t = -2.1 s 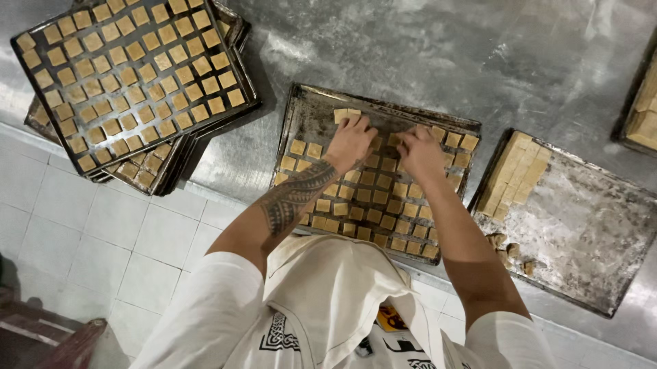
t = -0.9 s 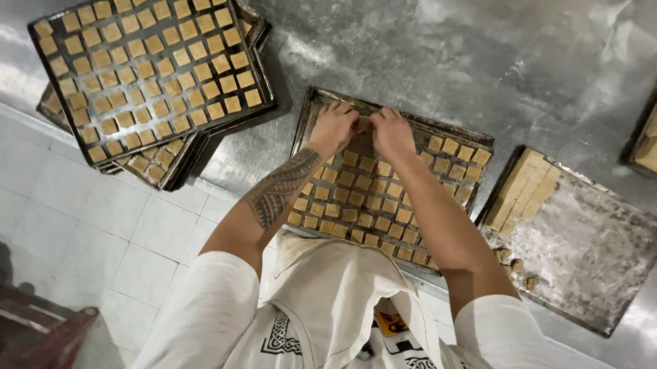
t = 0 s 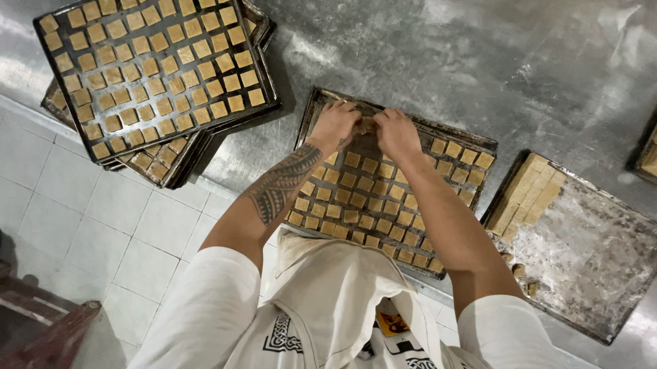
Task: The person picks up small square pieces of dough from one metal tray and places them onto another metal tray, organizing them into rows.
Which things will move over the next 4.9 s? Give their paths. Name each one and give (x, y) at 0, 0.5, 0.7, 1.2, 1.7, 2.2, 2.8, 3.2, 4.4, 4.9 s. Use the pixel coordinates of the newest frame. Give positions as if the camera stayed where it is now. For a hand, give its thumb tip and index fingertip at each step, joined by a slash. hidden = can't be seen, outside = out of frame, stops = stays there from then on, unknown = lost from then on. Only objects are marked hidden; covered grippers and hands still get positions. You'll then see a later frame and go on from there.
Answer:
small square dough piece: (376, 125) (376, 125) (376, 125) (376, 125) (376, 125) (358, 124) (358, 124) (358, 124) (381, 129) (396, 120)
small square dough piece: (363, 125) (363, 125) (363, 125) (363, 125) (363, 125) (352, 125) (352, 134) (352, 141) (362, 132) (362, 132)
small square dough piece: (368, 125) (419, 116) (432, 139) hidden hidden hidden hidden hidden hidden (412, 128)
left hand: (354, 125)/(355, 119) (357, 104)/(355, 105) (400, 141)/(392, 137) (408, 139)/(423, 127) (361, 123)/(360, 108) (347, 127)/(352, 116) (342, 143)/(349, 136) (342, 138)/(343, 123) (344, 147)/(346, 132) (330, 170)/(330, 164)
right hand: (381, 128)/(377, 119) (418, 121)/(420, 117) (434, 138)/(437, 130) (438, 155)/(442, 135) (401, 136)/(406, 126) (373, 128)/(370, 119) (370, 147)/(375, 143) (365, 137)/(373, 133) (376, 138)/(380, 126) (446, 208)/(453, 202)

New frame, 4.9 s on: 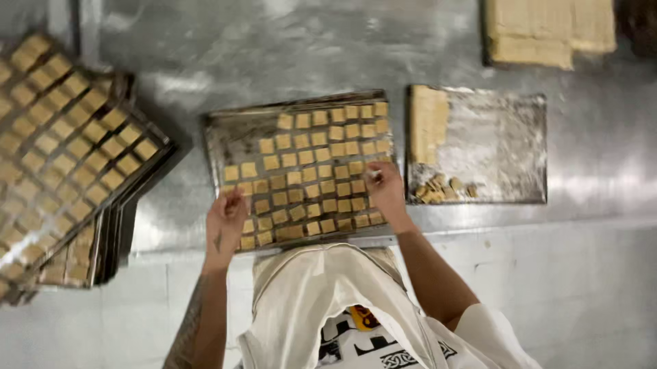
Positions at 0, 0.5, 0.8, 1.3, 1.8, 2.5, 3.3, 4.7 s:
small stack of dough squares: (439, 99) (439, 99) (439, 99) (439, 99) (439, 99) (434, 107) (430, 108) (470, 136)
left hand: (245, 199)/(244, 194) (363, 208)/(359, 197) (412, 198)/(406, 187) (401, 209)/(393, 200) (389, 211)/(380, 204) (383, 212)/(374, 208) (381, 221)/(372, 216) (370, 230)/(362, 226)
right hand: (368, 175)/(371, 167) (436, 177)/(439, 172) (435, 166)/(437, 160) (437, 171)/(433, 161) (430, 176)/(430, 166) (431, 111)/(428, 97) (425, 111)/(422, 105) (462, 140)/(460, 136)

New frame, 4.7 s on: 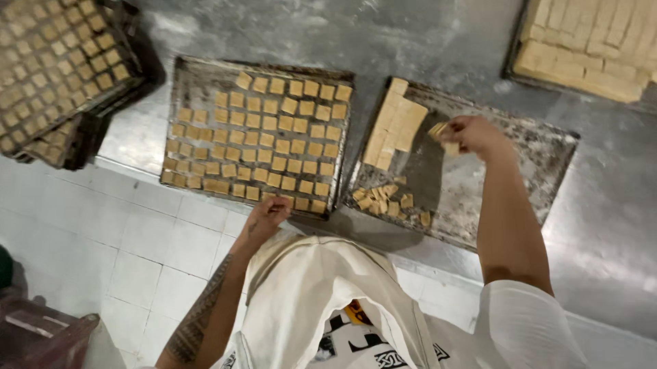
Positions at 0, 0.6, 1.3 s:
small stack of dough squares: (442, 133) (438, 152) (438, 152)
small square dough piece: (452, 148) (440, 186) (348, 189)
left hand: (290, 209)/(290, 203) (302, 207)/(301, 199) (350, 191)/(349, 185)
right hand: (443, 136)/(446, 130) (439, 183)/(451, 174) (447, 154)/(457, 148)

